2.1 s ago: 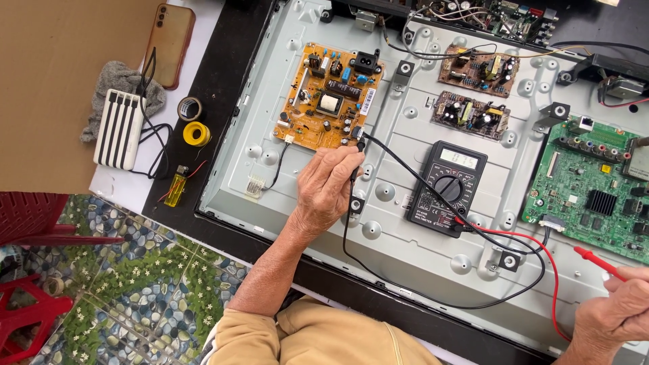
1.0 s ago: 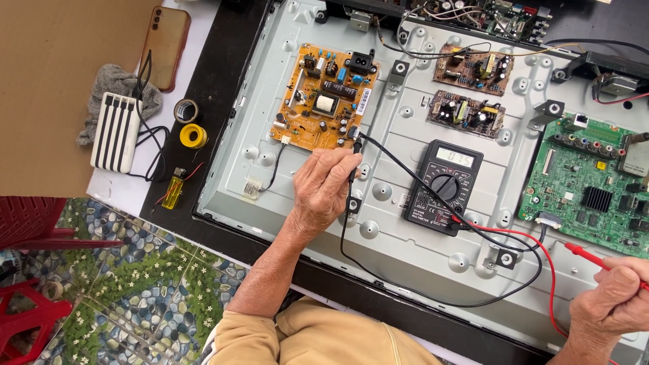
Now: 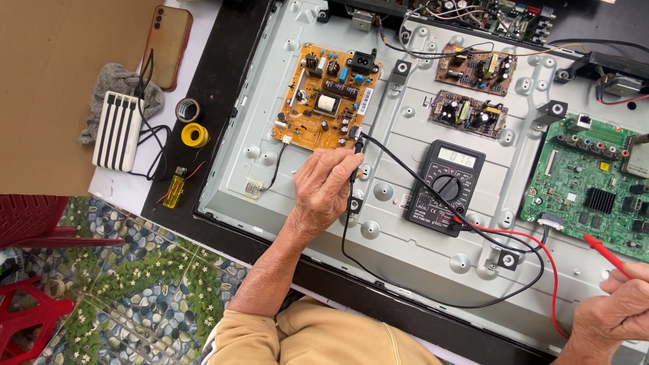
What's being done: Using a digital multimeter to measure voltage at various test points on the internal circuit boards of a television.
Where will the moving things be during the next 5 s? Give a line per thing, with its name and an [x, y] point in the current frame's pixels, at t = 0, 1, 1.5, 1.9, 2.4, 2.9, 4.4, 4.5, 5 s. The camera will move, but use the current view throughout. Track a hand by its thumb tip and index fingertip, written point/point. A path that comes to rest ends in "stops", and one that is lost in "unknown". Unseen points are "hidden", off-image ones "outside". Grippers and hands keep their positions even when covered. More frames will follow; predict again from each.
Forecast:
red test probe: [607, 255] [597, 253] [600, 257] [601, 256] [604, 256] [605, 257] [614, 260] [620, 260] [612, 257]
right hand: outside/[625, 268] [643, 273]/[618, 256] outside/[624, 263] outside/[625, 261] outside/[629, 258] outside/[634, 264] outside/[641, 266] outside outside/[637, 268]

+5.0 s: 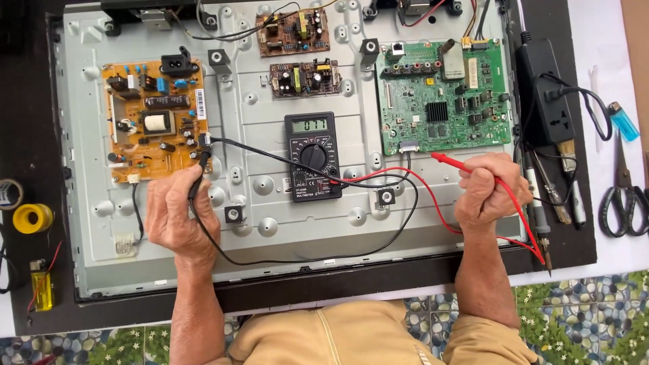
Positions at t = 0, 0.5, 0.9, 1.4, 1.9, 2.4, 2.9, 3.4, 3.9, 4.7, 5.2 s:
red test probe: [453, 163] [447, 168] [439, 167] [435, 165] stops
right hand: [488, 171]/[473, 163] [473, 178]/[459, 170] [459, 177]/[450, 170] [462, 173]/[454, 167] stops

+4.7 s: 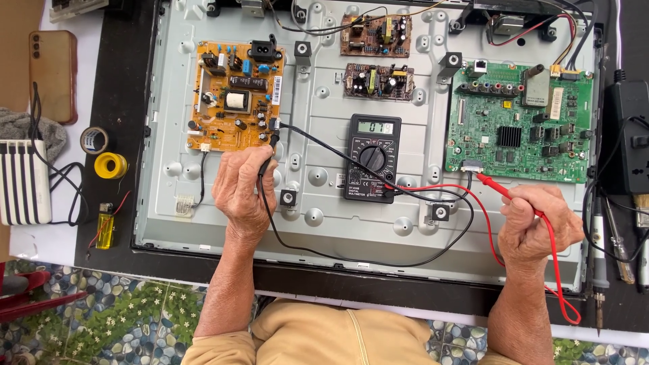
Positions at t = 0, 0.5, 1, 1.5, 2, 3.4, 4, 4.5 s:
red test probe: [497, 188] [496, 186] [495, 187] [496, 187] [502, 192] [366, 233] [337, 235] [337, 234]
black test probe: [271, 151] [270, 150] [269, 152] [271, 151] [269, 153] [373, 235] [332, 263] [332, 267]
left hand: [272, 162]/[269, 150] [272, 162]/[269, 150] [273, 161]/[270, 150] [272, 161]/[269, 150] [269, 166]/[266, 152] [361, 270]/[367, 253] [342, 247]/[343, 238] [336, 243]/[343, 238]
right hand: [525, 200]/[521, 194] [525, 201]/[520, 193] [526, 200]/[520, 193] [524, 201]/[519, 194] [540, 209]/[528, 198] [364, 295]/[365, 263] [453, 252]/[445, 215] [436, 185]/[427, 178]

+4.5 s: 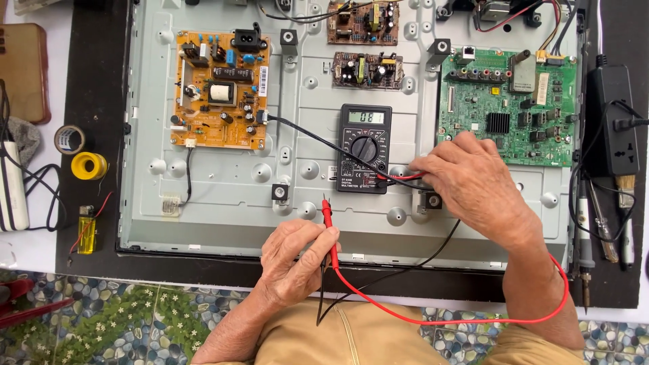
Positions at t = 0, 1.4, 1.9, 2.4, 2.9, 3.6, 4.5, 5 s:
black digital multimeter: [364, 149] [368, 116] [355, 115] [360, 120] [311, 198] [318, 218] stops
red test probe: [330, 225] [343, 249] [339, 266] [282, 268] [292, 250] [294, 258] stops
black test probe: [326, 259] [336, 258] [306, 273] [277, 286] [281, 260] [281, 265] [289, 266] [287, 266]
left hand: [329, 234]/[335, 229] [329, 242]/[341, 227] [316, 267]/[339, 244] [311, 261]/[307, 247] [321, 245]/[307, 231] [314, 249]/[303, 230] [320, 245]/[308, 233] [320, 245]/[310, 233]
right hand: [426, 172]/[417, 165] [393, 144]/[407, 114] [405, 136]/[397, 118] [422, 130]/[405, 113] [387, 200]/[368, 184] [364, 242]/[363, 232] [328, 227]/[328, 218] [334, 229]/[326, 224]

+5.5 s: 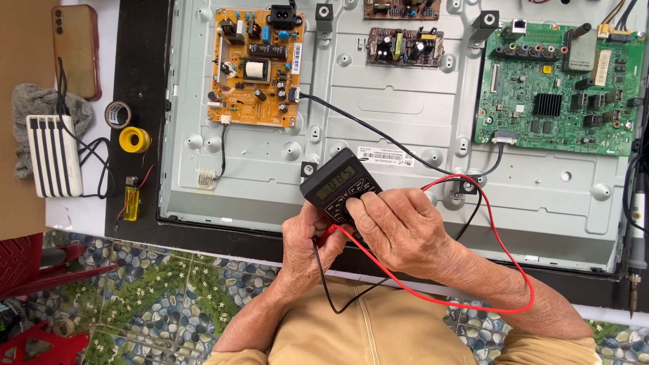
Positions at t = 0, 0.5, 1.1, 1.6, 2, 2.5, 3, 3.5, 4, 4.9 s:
black digital multimeter: [345, 195] [342, 193] [330, 189] [313, 174] [273, 184] outside [19, 35] [103, 17] [116, 28] [116, 28]
red test probe: [326, 235] [322, 234] [315, 219] [297, 204] [262, 221] outside [36, 118] [93, 71] hidden hidden
black test probe: [314, 241] [311, 240] [301, 234] [286, 223] hidden hidden hidden hidden hidden hidden
left hand: [348, 225]/[336, 215] [348, 223]/[337, 214] [336, 214]/[328, 201] [315, 203]/[313, 187] [273, 214]/[275, 187] outside [20, 33]/[25, 39] [98, 33]/[108, 30] [113, 42]/[113, 43] unknown
right hand: [359, 213]/[354, 205] [361, 212]/[348, 203] [369, 206]/[359, 195] [388, 257]/[384, 217] [479, 354]/[440, 338] [523, 208]/[500, 201] [527, 203]/[513, 196] [526, 204]/[512, 196] [526, 205]/[512, 197] [533, 204]/[518, 195]

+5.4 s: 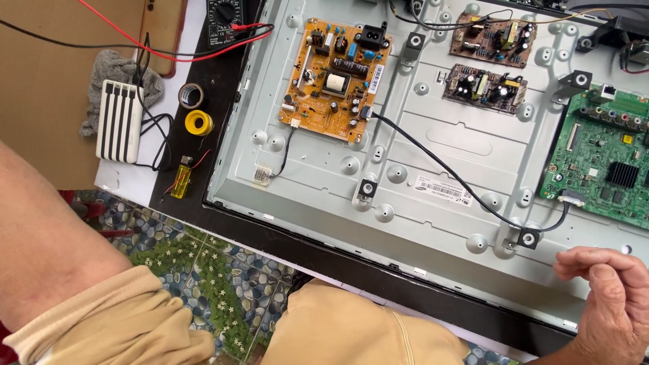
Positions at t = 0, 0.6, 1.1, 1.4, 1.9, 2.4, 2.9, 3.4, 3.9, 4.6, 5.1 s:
black digital multimeter: [225, 17] [225, 17] [225, 17] [225, 17] [225, 17] [225, 17] [240, 16] [220, 29] stops
red test probe: hidden hidden hidden outside [237, 33] stops
yellow solder spool: [199, 123] [199, 123] [199, 123] [199, 123] [199, 123] [199, 123] [199, 123] [199, 123] [199, 123] [189, 134] [193, 135]
right hand: [600, 268]/[583, 256] [594, 259]/[575, 247] [603, 266]/[587, 259] [607, 272]/[590, 264] [594, 269]/[577, 260] [603, 274]/[585, 263] [610, 282]/[593, 271] [648, 308]/[609, 262] [648, 282]/[627, 270] outside/[631, 273] [634, 273]/[623, 285]

